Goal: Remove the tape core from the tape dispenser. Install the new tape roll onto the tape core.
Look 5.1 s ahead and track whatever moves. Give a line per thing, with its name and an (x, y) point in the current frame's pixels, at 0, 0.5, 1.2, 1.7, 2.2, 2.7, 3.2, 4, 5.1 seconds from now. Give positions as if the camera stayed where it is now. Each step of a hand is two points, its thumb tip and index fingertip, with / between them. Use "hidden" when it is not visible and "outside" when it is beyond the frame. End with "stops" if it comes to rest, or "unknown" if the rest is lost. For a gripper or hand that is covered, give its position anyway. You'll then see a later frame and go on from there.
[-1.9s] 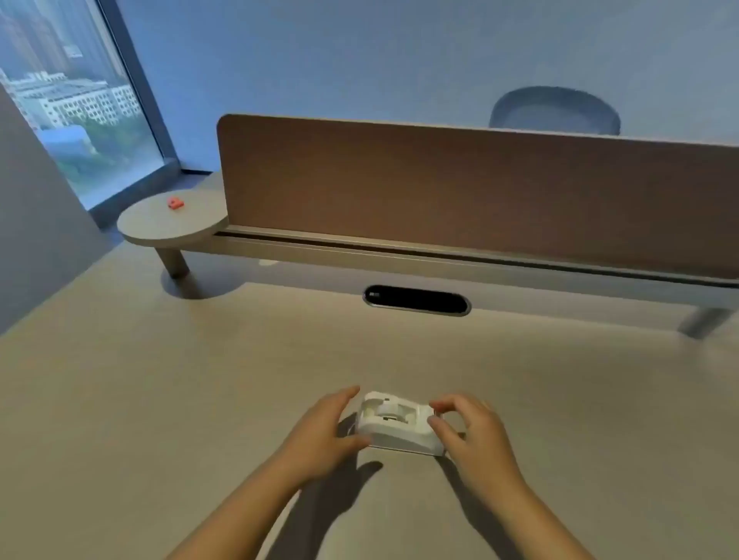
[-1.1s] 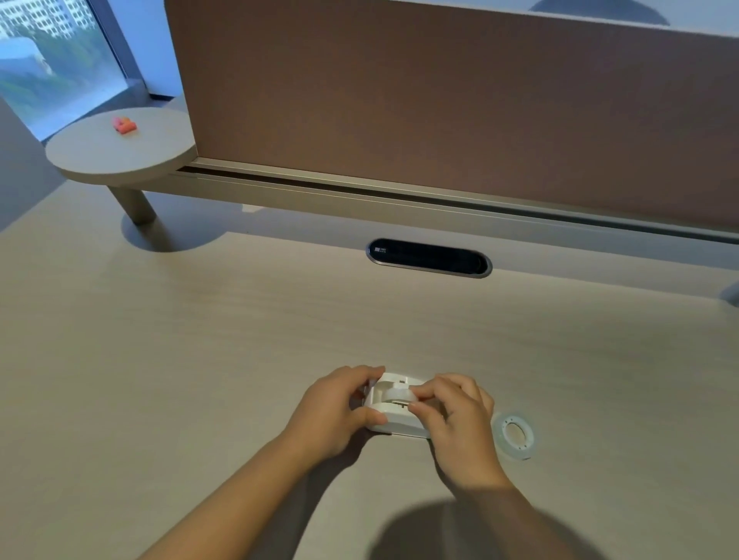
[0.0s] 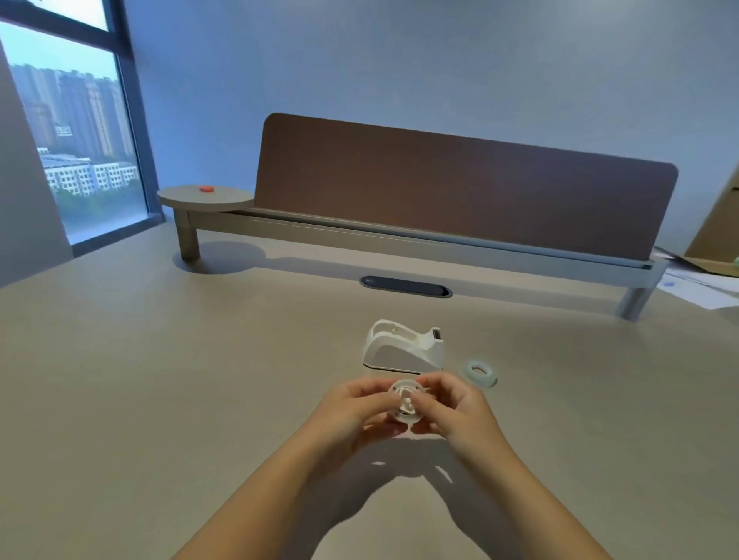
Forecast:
small white plastic tape core: (406, 403) (410, 375) (476, 379) (532, 396) (495, 370) (438, 364) stops
empty white tape ring: (406, 401) (446, 401) stops
full translucent tape roll: (480, 372) (480, 372) (480, 372) (484, 376) (449, 368) (427, 361) (428, 368) (431, 364) (434, 366)
left hand: (410, 394)/(423, 385) (413, 366)/(413, 362) (443, 362)/(448, 365) (477, 370)/(471, 364) (443, 352)/(459, 363) (422, 349)/(439, 360) (428, 353)/(435, 368) (424, 350)/(441, 356) (434, 358)/(444, 356)
right hand: (401, 390)/(400, 388) (449, 381)/(441, 369) (470, 382)/(467, 368) (524, 399)/(529, 388) (490, 369)/(491, 354) (435, 363)/(433, 347) (432, 364)/(435, 367) (434, 354)/(436, 353) (438, 353)/(437, 369)

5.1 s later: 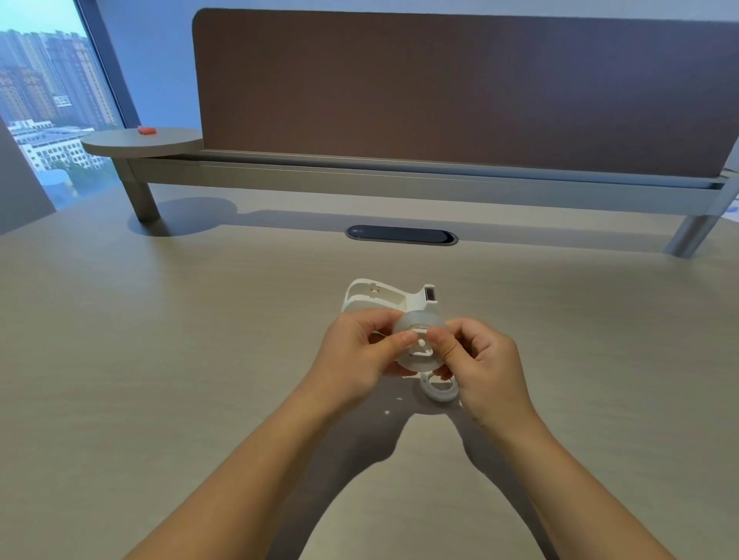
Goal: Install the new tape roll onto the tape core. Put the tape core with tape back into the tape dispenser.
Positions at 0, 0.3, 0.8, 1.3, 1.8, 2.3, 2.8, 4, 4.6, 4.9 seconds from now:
small white plastic tape core: (420, 343) (433, 332) (409, 333) (410, 350) (394, 322) (371, 286) (378, 298) stops
full translucent tape roll: (419, 341) (433, 333) (407, 326) (410, 343) (393, 314) (374, 280) (378, 291) stops
left hand: (419, 331)/(433, 326) (425, 327)/(423, 275) (404, 328)/(408, 328) (403, 339)/(411, 339) (386, 309)/(399, 302) (372, 268)/(372, 261) (373, 272)/(377, 265) (362, 274)/(366, 269) stops
right hand: (424, 324)/(422, 345) (434, 318)/(427, 332) (441, 318)/(416, 326) (410, 349)/(414, 338) (394, 317)/(394, 301) (386, 303)/(395, 275) (384, 304)/(391, 282) (393, 277)/(393, 284) (423, 275)/(415, 295) (424, 256)/(435, 282)

